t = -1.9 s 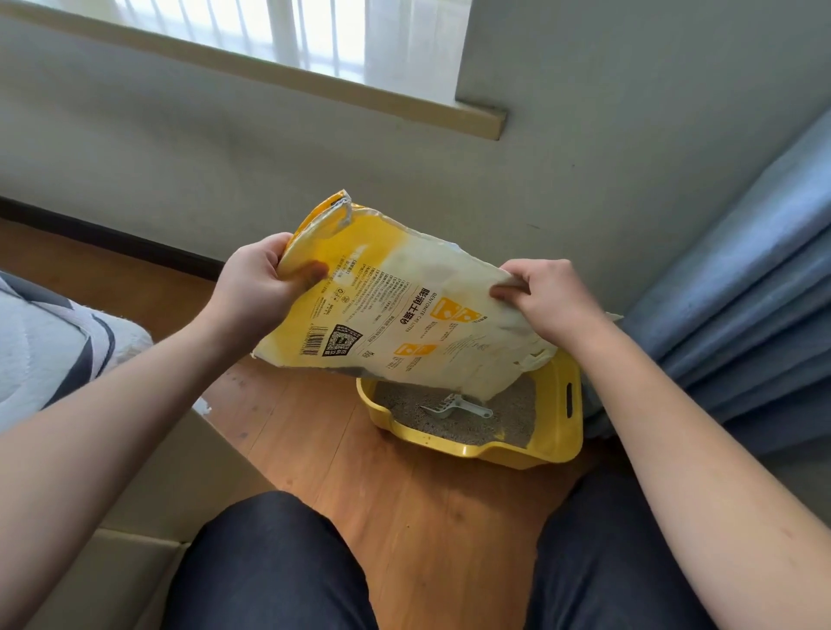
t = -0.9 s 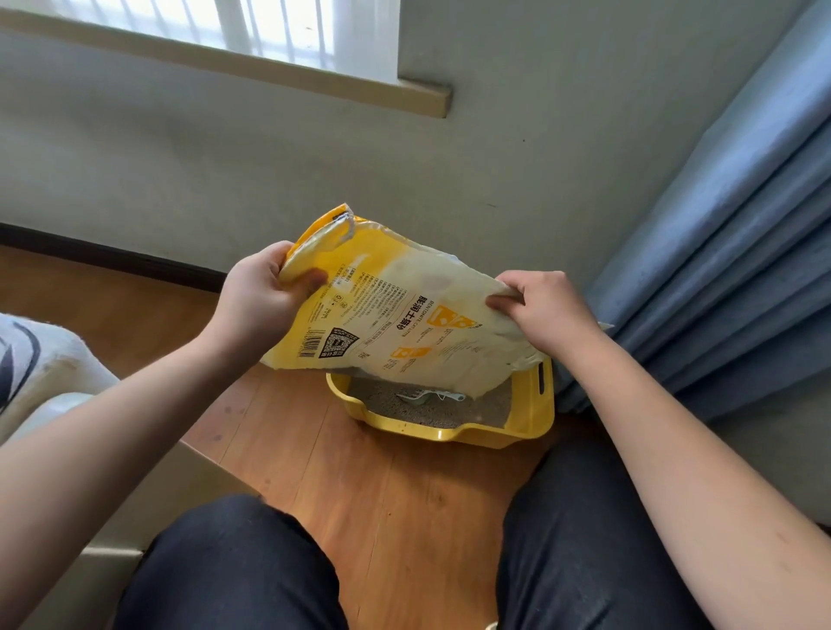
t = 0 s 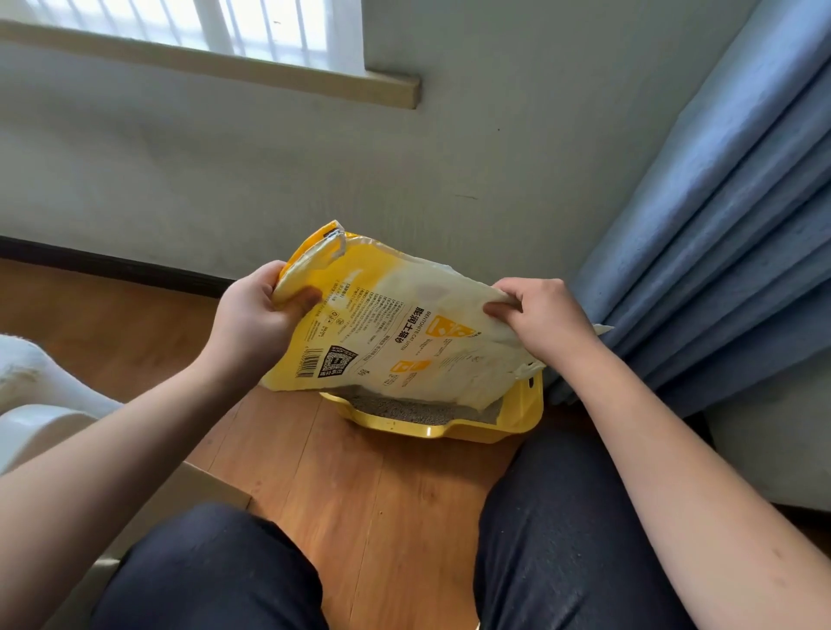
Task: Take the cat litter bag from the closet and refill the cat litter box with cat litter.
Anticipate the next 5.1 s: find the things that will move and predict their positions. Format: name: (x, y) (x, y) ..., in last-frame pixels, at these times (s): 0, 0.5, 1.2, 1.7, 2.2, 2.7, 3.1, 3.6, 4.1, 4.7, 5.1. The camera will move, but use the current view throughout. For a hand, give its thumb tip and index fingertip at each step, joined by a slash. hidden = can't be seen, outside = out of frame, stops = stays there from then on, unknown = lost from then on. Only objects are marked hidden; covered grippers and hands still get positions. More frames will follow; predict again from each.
yellow and white cat litter bag: (403, 327) (432, 327) (432, 330) (427, 336) (413, 350) (404, 346) (393, 350) (371, 341) (368, 315) (375, 305) (366, 284)
left hand: (317, 287)/(315, 285) (353, 285)/(350, 282) (353, 294)/(349, 289) (338, 309)/(334, 304) (305, 331)/(293, 327) (380, 328)/(378, 287) (380, 298)/(371, 312) (345, 304)/(339, 318) (317, 295)/(303, 313) (334, 269)/(319, 281) (321, 238)/(316, 241)
right hand: (486, 300)/(491, 311) (514, 303)/(515, 312) (512, 304)/(518, 317) (495, 296)/(493, 300) (453, 285)/(447, 288) (404, 285)/(401, 287) (397, 285)/(391, 285) (503, 261)/(577, 190) (490, 259)/(486, 274) (479, 211)/(474, 225) (454, 203)/(466, 224)

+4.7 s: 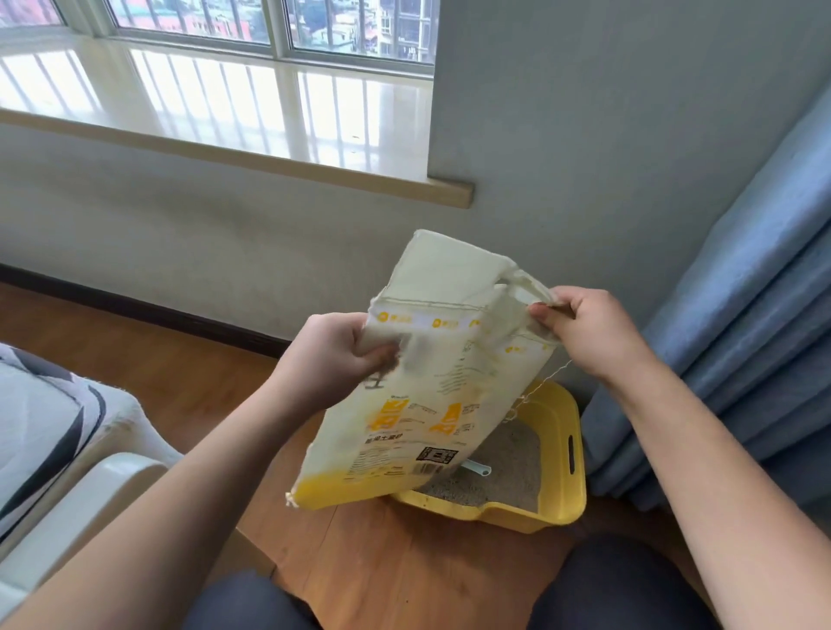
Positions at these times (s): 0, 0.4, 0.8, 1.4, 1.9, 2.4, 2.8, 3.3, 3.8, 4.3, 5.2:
yellow and white cat litter bag: (428, 383) (422, 364) (421, 298) hidden hidden hidden hidden hidden hidden hidden hidden
left hand: (395, 348)/(380, 359) (386, 321)/(381, 323) (336, 268)/(341, 260) unknown
right hand: (527, 302)/(522, 315) (505, 296)/(517, 316) (507, 234)/(512, 244) unknown

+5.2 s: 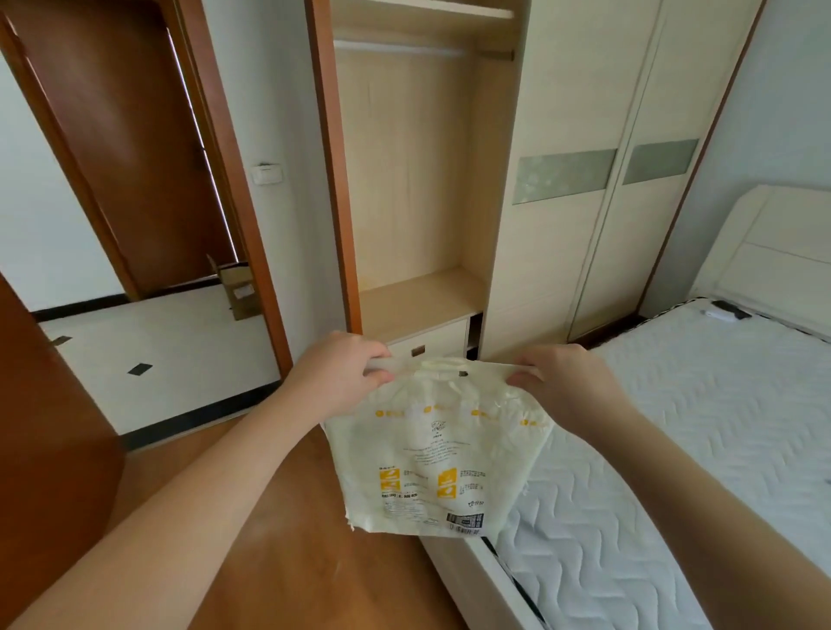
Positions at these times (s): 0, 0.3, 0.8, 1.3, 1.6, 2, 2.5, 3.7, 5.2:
yellow and white cat litter bag: (431, 446) (384, 428) (355, 380) (388, 348) (403, 335) (412, 326) (428, 309) (430, 291) (421, 303)
left hand: (396, 367)/(393, 355) (333, 328)/(335, 323) (308, 282)/(311, 283) (358, 263)/(357, 263) (373, 258)/(371, 259) (383, 246)/(382, 249) (395, 233)/(391, 237) (420, 229)/(419, 228) (437, 227)/(439, 225)
right hand: (507, 367)/(516, 372) (420, 331)/(429, 333) (379, 294)/(386, 300) (410, 266)/(415, 269) (418, 258)/(423, 263) (423, 249)/(429, 253) (435, 236)/(438, 240) (444, 235)/(447, 238) (452, 231)/(458, 231)

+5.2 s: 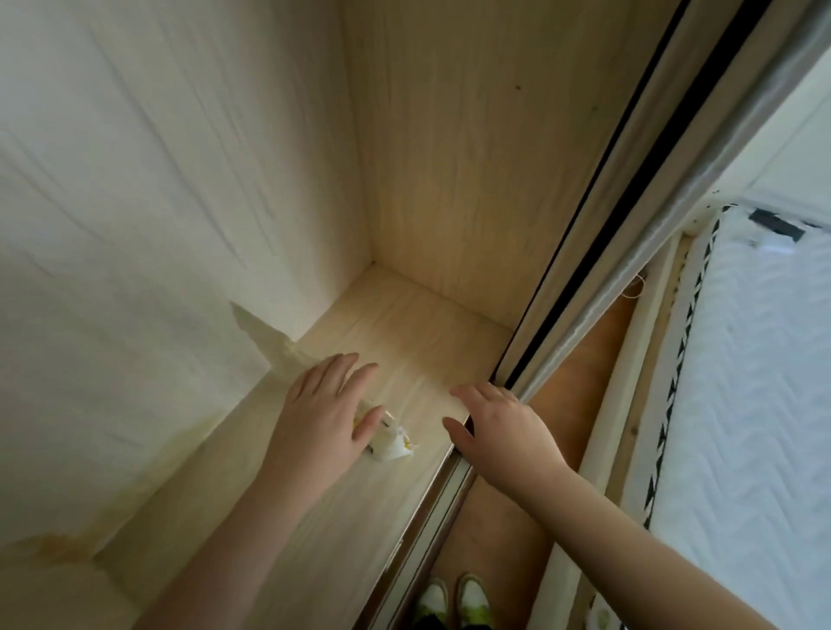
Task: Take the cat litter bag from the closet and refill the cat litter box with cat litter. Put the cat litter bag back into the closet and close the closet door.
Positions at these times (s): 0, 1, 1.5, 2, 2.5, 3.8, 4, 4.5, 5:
left hand: (378, 405)/(370, 370) (699, 579)/(659, 531) outside unknown
right hand: (443, 412)/(447, 380) (749, 626)/(753, 588) outside unknown

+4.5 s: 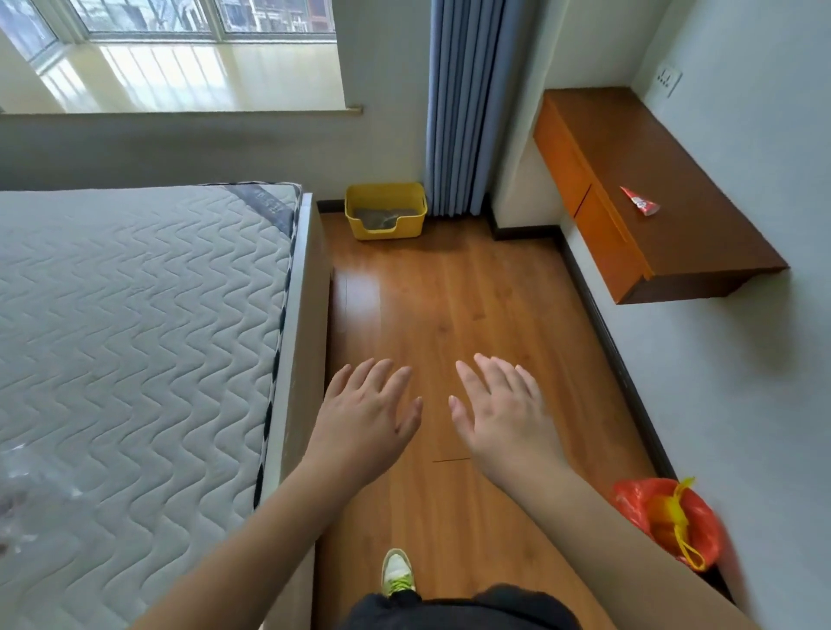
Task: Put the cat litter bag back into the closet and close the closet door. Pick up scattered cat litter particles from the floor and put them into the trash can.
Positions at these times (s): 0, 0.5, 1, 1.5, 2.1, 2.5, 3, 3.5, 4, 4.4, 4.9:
left hand: (419, 396)/(405, 368) (443, 243)/(431, 241) (429, 168)/(418, 169) (383, 97)/(383, 100) (422, 86)/(422, 79) (431, 86)/(424, 86) (419, 135)/(415, 132) (426, 143)/(418, 141) (435, 177)/(427, 177) (429, 211)/(425, 206) (426, 245)/(423, 235)
right hand: (456, 395)/(457, 361) (479, 243)/(482, 233) (453, 163)/(455, 157) (414, 104)/(420, 98) (452, 92)/(457, 87) (464, 89)/(468, 106) (444, 123)/(450, 128) (445, 141)/(449, 138) (449, 183)/(453, 176) (442, 217)/(447, 211) (442, 246)/(447, 237)

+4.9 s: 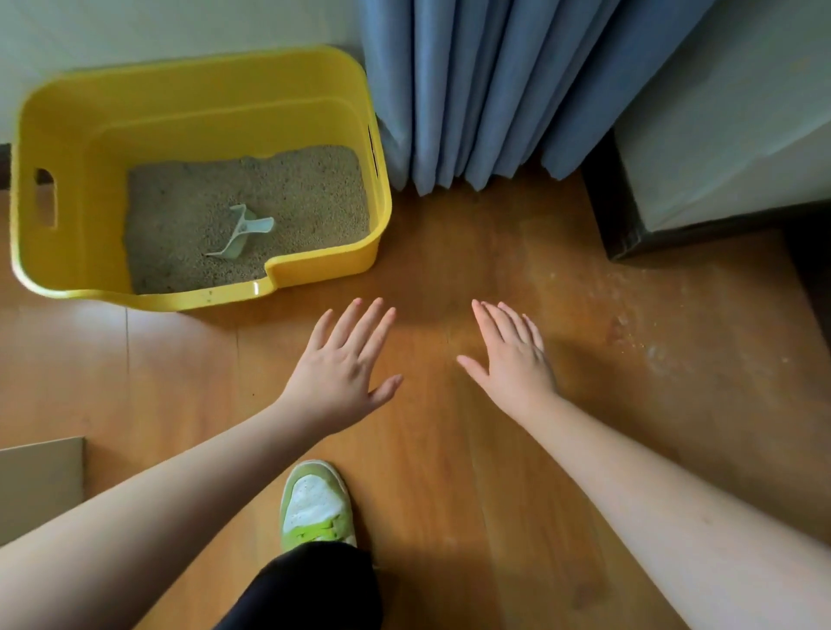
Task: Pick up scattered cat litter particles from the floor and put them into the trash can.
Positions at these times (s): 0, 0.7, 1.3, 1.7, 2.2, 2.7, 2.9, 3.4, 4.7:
left hand: (399, 380)/(385, 316) (360, 380)/(341, 322) (355, 353)/(389, 363) (328, 354)/(359, 364) (315, 326)/(355, 326) (286, 326)/(332, 323) (271, 346)/(318, 343) (262, 364)/(309, 357) (230, 366)/(274, 355)
right hand: (459, 352)/(476, 301) (474, 357)/(474, 358) (356, 381)/(362, 382) (371, 337)/(365, 341) (433, 314)/(436, 297) (390, 290)/(393, 277) (386, 299)/(388, 292) (393, 293)/(390, 300) (329, 297)/(329, 286)

